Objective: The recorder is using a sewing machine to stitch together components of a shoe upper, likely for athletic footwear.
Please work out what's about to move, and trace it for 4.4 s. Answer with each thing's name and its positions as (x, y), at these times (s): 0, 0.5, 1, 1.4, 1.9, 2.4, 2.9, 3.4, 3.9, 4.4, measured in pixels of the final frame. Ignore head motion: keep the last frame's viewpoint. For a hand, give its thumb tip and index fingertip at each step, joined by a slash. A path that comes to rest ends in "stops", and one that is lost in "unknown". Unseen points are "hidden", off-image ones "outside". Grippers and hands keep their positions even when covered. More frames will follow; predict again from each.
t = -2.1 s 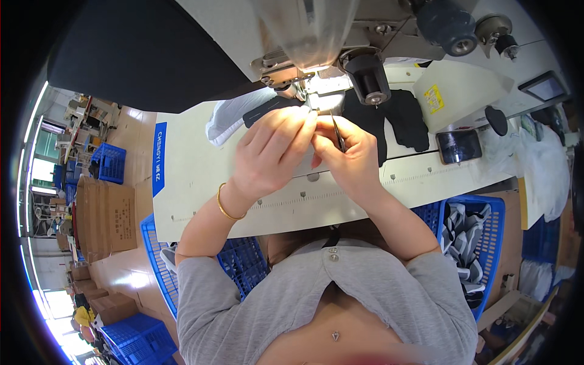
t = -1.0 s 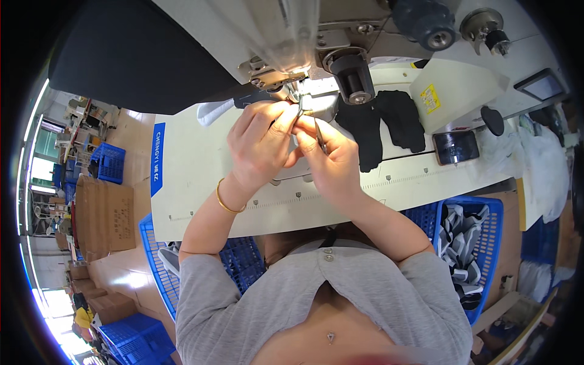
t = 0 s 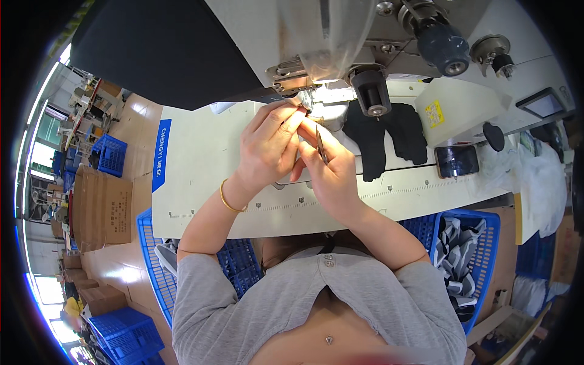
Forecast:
metal thread snips: (320, 145) (341, 152) (339, 185) (306, 191) (331, 182) (333, 185) (332, 186) (338, 179) (340, 194) (333, 192)
gray shoe upper with black lining: (265, 104) (268, 111) (239, 121) (279, 218) (300, 222) (303, 222) (303, 223) (306, 221) (315, 221) (311, 210)
left hand: (292, 130)/(300, 113) (295, 125)/(284, 95) (221, 102)/(219, 100) (277, 166)/(272, 179) (306, 175)/(306, 185) (309, 178)/(309, 187) (310, 180)/(313, 186) (315, 180)/(316, 189) (311, 199)/(311, 192) (300, 178)/(300, 175)
right hand: (305, 145)/(297, 123) (320, 151)/(308, 130) (314, 171)/(306, 150) (291, 195)/(296, 190) (322, 189)/(333, 176) (327, 196)/(339, 182) (327, 198)/(339, 183) (331, 199)/(341, 186) (328, 205)/(330, 202) (327, 200)/(336, 185)

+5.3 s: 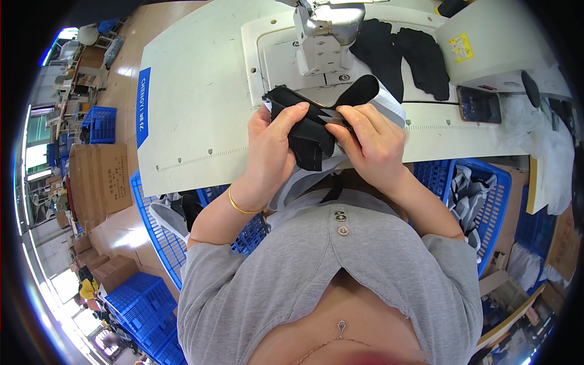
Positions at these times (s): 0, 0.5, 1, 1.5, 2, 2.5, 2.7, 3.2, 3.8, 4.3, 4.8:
metal thread snips: (336, 118) (336, 117) (337, 118) (337, 116) (331, 113) (343, 104) (323, 108) (314, 103) (324, 99) (342, 87) (357, 71)
gray shoe upper with black lining: (315, 141) (315, 140) (314, 141) (315, 143) (316, 144) (316, 141) (315, 145) (314, 145) (315, 140) (312, 116) (328, 140)
left hand: (301, 105)/(301, 100) (301, 104)/(301, 99) (300, 103)/(300, 98) (301, 105)/(301, 100) (304, 107)/(305, 104) (280, 98)/(306, 102) (278, 97)/(306, 101) (279, 96)/(308, 107) (295, 90)/(302, 103) (283, 103)/(272, 98) (307, 115)/(313, 73)
right hand: (332, 126)/(343, 111) (332, 125)/(344, 109) (332, 126)/(343, 110) (332, 126)/(345, 109) (329, 122)/(341, 106) (334, 111)/(345, 92) (316, 116)/(329, 96) (310, 111)/(321, 96) (314, 105)/(322, 98) (319, 89)/(333, 73) (337, 78)/(340, 73)

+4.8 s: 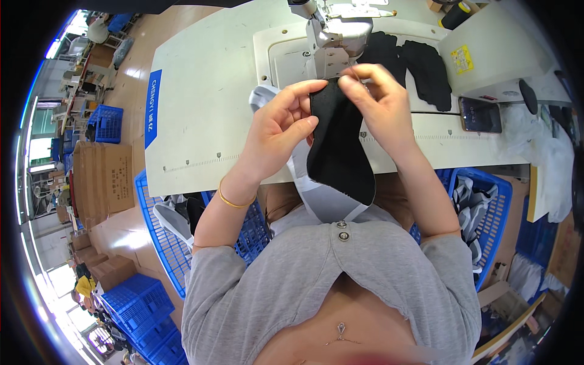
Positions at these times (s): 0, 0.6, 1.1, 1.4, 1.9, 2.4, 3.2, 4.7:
metal thread snips: (363, 81) (341, 109) (345, 137) (345, 135) (345, 129) (361, 121) (431, 132) (447, 136)
gray shoe upper with black lining: (335, 146) (344, 147) (331, 142) (329, 143) (323, 148) (138, 225) hidden hidden
left hand: (316, 122)/(323, 82) (320, 118)/(321, 101) (306, 106)/(306, 103) (304, 107)/(304, 103) (292, 117)/(290, 112) (116, 218)/(114, 217) (199, 191)/(187, 192) (430, 223)/(431, 215)
right hand: (345, 88)/(348, 83) (337, 122)/(349, 107) (339, 149)/(350, 131) (336, 148)/(346, 132) (345, 139)/(351, 131) (363, 121)/(358, 122) (420, 138)/(434, 130) (461, 257)/(462, 254)

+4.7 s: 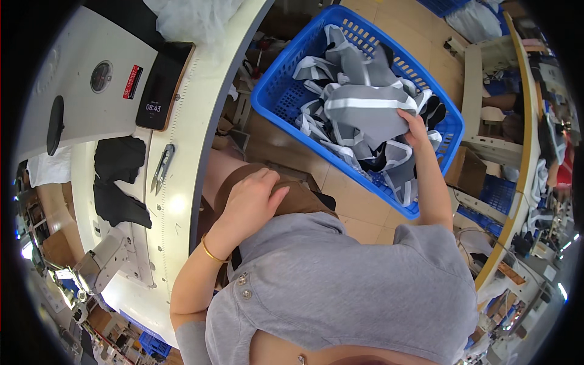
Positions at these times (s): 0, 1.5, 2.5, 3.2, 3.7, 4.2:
stack of gray white-striped shoe uppers: (370, 109) (276, 141) (279, 140) (273, 146) (278, 148) (280, 134)
left hand: (283, 191)/(275, 184) (241, 134)/(248, 129) (244, 127)/(246, 126) (263, 148)/(245, 133) (265, 147)/(246, 131) (271, 140)/(252, 125)
right hand: (396, 111)/(395, 106) (371, 86)/(378, 82) (349, 118)/(350, 110) (306, 104)/(308, 102) (361, 90)/(363, 92) (410, 57)/(395, 44)

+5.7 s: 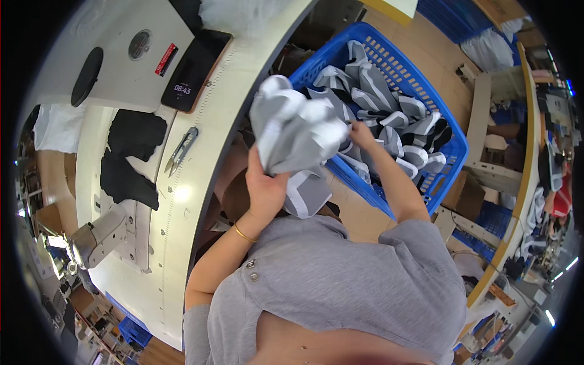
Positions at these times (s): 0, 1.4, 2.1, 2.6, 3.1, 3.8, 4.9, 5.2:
stack of gray white-striped shoe uppers: (297, 137) (170, 312) (129, 307) (107, 284) (104, 288) (103, 294) stops
bunch of gray white-striped shoe uppers: hidden hidden hidden hidden hidden (396, 164) (391, 144) (415, 121)
left hand: (289, 163)/(269, 138) (158, 306)/(141, 301) (123, 301)/(109, 302) (114, 278)/(96, 274) (101, 266)/(91, 272) (168, 268)/(156, 261) (257, 221)/(264, 212) (275, 203)/(281, 190)
right hand: (339, 128)/(346, 128) (183, 300)/(160, 299) (132, 304)/(122, 292) (166, 297)/(158, 295) (176, 265)/(169, 262) (379, 189)/(397, 162) (385, 149)/(393, 137) (430, 115)/(425, 113)

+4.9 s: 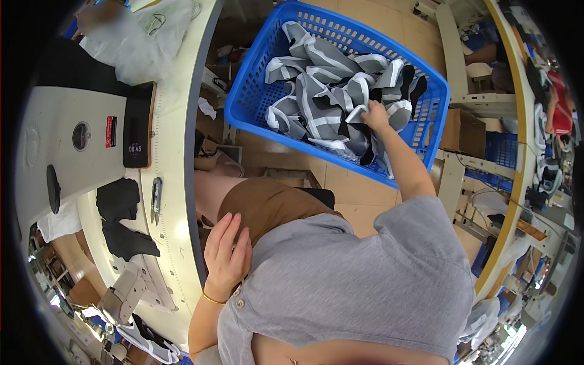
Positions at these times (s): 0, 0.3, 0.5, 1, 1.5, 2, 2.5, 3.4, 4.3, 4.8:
bunch of gray white-striped shoe uppers: (367, 108) (379, 77) (379, 90) (281, 172) (260, 177) (254, 189) (250, 171) (267, 155) (257, 157) (255, 155)
single gray white-striped shoe upper: hidden hidden hidden hidden hidden hidden hidden hidden (337, 58) (260, 149)
left hand: (242, 239)/(243, 230) (250, 218)/(250, 205) (272, 170)/(261, 141) (252, 175)/(249, 173) (240, 163)/(248, 155) (247, 177)/(253, 184) (235, 183)/(230, 164) (247, 174)/(249, 158) (244, 163)/(232, 157) (248, 170)/(242, 158)
right hand: (362, 115)/(366, 100) (391, 65)/(386, 64) (389, 90)/(379, 86) (284, 173)/(273, 154) (276, 201)/(268, 146) (274, 228)/(244, 224) (317, 121)/(310, 105) (293, 158)/(294, 148) (351, 67)/(348, 64) (278, 153)/(274, 117)

